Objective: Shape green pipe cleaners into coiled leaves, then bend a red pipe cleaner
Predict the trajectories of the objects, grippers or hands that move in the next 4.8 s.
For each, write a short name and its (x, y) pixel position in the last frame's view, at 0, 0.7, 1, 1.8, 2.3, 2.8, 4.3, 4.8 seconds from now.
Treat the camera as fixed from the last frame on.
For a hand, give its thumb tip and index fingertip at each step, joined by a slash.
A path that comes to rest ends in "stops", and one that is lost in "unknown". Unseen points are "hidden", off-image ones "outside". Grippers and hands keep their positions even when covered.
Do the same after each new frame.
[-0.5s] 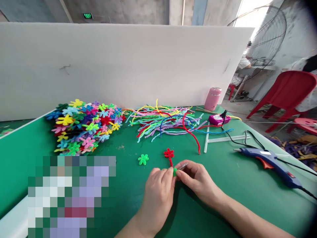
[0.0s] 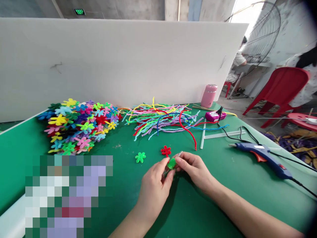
left hand: (172, 170)/(172, 160) (176, 171)/(175, 171) (175, 171)/(174, 173) (170, 172)/(170, 174) (170, 172)/(172, 174) (172, 172)/(172, 162) (170, 171)/(171, 172) (170, 171)/(174, 166)
right hand: (175, 159)/(174, 165) (177, 160)/(173, 154) (177, 159)/(174, 153) (179, 156)/(175, 152) (180, 156)/(175, 153) stops

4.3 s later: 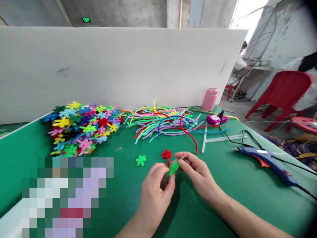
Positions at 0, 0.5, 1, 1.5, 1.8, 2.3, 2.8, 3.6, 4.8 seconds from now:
green pipe cleaner coil: (174, 169) (174, 168) (173, 169) (173, 169) (175, 171) (173, 172) (173, 169) (182, 180) (188, 182)
thin silvery winding rod: (174, 169) (174, 168) (173, 168) (174, 167) (174, 173) (178, 170) (178, 168) (178, 176) hidden
left hand: (170, 175)/(172, 176) (171, 175)/(175, 170) (173, 175)/(175, 163) (176, 174)/(175, 161) (175, 174)/(173, 165) (174, 175)/(176, 177) (173, 175)/(175, 172) (180, 187)/(178, 165) (179, 189)/(186, 170)
right hand: (180, 161)/(176, 157) (180, 161)/(176, 158) (179, 162)/(175, 158) (178, 163)/(175, 159) (177, 164)/(177, 168) (175, 173)/(174, 171) (174, 172)/(172, 165) (178, 180)/(174, 183) (181, 181)/(180, 184)

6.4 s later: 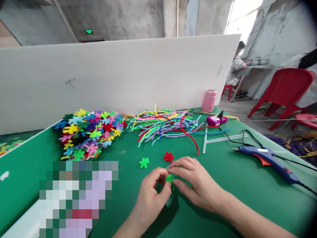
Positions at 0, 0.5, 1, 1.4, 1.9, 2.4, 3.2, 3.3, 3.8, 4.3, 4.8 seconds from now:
green pipe cleaner coil: (169, 178) (169, 179) (167, 172) (174, 178) (170, 180) (172, 183) (175, 182) (175, 182) (173, 181) (168, 179) (170, 180)
left hand: (169, 181)/(170, 184) (171, 181)/(171, 184) (166, 173)/(165, 172) (173, 180)/(172, 180) (172, 181)/(171, 182) (178, 186)/(174, 185) (179, 186)/(177, 186) (179, 186)/(177, 185) (181, 187)/(175, 184) (171, 184)/(170, 182) (170, 184)/(170, 182)
right hand: (175, 183)/(166, 175) (175, 182)/(174, 185) (176, 172)/(175, 177) (177, 169)/(180, 174) (175, 185)/(171, 185) (176, 184)/(178, 189) (181, 180)/(179, 185) (182, 181)/(179, 185) (179, 179)/(178, 185) (175, 184)/(173, 185) (174, 183)/(175, 180)

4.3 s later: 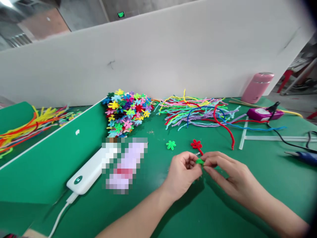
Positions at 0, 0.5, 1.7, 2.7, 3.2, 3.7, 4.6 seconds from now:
green pipe cleaner coil: (200, 162) (202, 164) (201, 161) (205, 161) (208, 165) (207, 166) (204, 163)
left hand: (203, 167)/(202, 165) (202, 167)/(202, 165) (197, 164)/(202, 164) (201, 163)/(204, 160) (210, 166)/(211, 166) (209, 163)/(211, 168) (207, 161)/(206, 163)
right hand: (208, 169)/(205, 169) (207, 168)/(205, 165) (206, 165)/(204, 158) (215, 153)/(206, 153) (210, 155)/(212, 166) (210, 155)/(213, 167) (212, 163)/(208, 166)

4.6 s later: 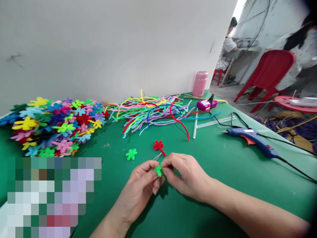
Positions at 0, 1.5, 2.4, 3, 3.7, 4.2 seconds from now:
left hand: (161, 169)/(161, 169) (159, 177)/(161, 174) (158, 168)/(161, 167) (158, 167)/(161, 170) (155, 166)/(159, 169) (156, 169)/(158, 172)
right hand: (165, 168)/(162, 173) (169, 172)/(162, 174) (162, 169)/(162, 173) (159, 174)/(161, 175) (156, 179)/(160, 172) (161, 165)/(162, 169)

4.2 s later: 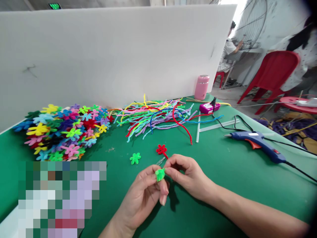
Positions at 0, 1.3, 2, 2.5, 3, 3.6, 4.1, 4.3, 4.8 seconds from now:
green pipe cleaner coil: (160, 175) (162, 175) (161, 176) (161, 177) (163, 179) (167, 180) (169, 181) (169, 181) (162, 175)
left hand: (160, 173)/(162, 177) (163, 174)/(164, 178) (161, 176)/(166, 175) (161, 177)/(164, 177) (164, 178)/(163, 179) (165, 182)/(165, 186) (164, 183)/(168, 185) (166, 184)/(170, 186) (163, 174)/(162, 178)
right hand: (165, 170)/(166, 173) (169, 174)/(168, 179) (167, 179)/(166, 177) (167, 181)/(166, 177) (167, 179)/(161, 171) (168, 174)/(170, 180) (165, 169)/(172, 178) (165, 171)/(174, 179) (165, 181)/(160, 172)

